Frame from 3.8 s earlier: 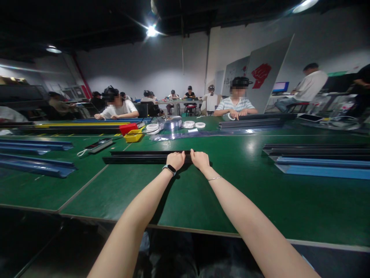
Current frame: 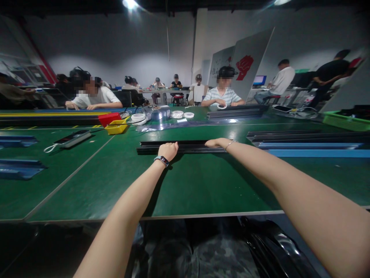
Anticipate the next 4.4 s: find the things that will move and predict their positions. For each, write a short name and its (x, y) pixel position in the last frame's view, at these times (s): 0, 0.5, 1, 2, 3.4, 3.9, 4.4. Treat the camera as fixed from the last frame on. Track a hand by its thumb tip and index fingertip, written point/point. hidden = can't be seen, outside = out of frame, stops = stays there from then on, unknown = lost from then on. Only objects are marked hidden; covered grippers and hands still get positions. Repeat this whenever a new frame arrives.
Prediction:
long black channel rail: (187, 148) (186, 148) (188, 148) (201, 147) (210, 144) stops
left hand: (178, 144)/(174, 149) (179, 144)/(174, 149) (181, 146)/(177, 150) (179, 145)/(175, 150) (175, 141)/(174, 144) (163, 136)/(169, 136) (154, 137)/(162, 136)

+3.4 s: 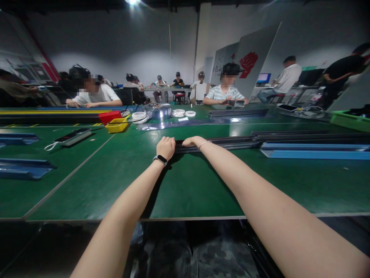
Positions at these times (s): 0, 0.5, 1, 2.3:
long black channel rail: (212, 144) (212, 144) (212, 143) (210, 128)
left hand: (175, 141)/(175, 143) (164, 135)/(169, 136) (154, 136)/(162, 135) (148, 134)/(152, 133)

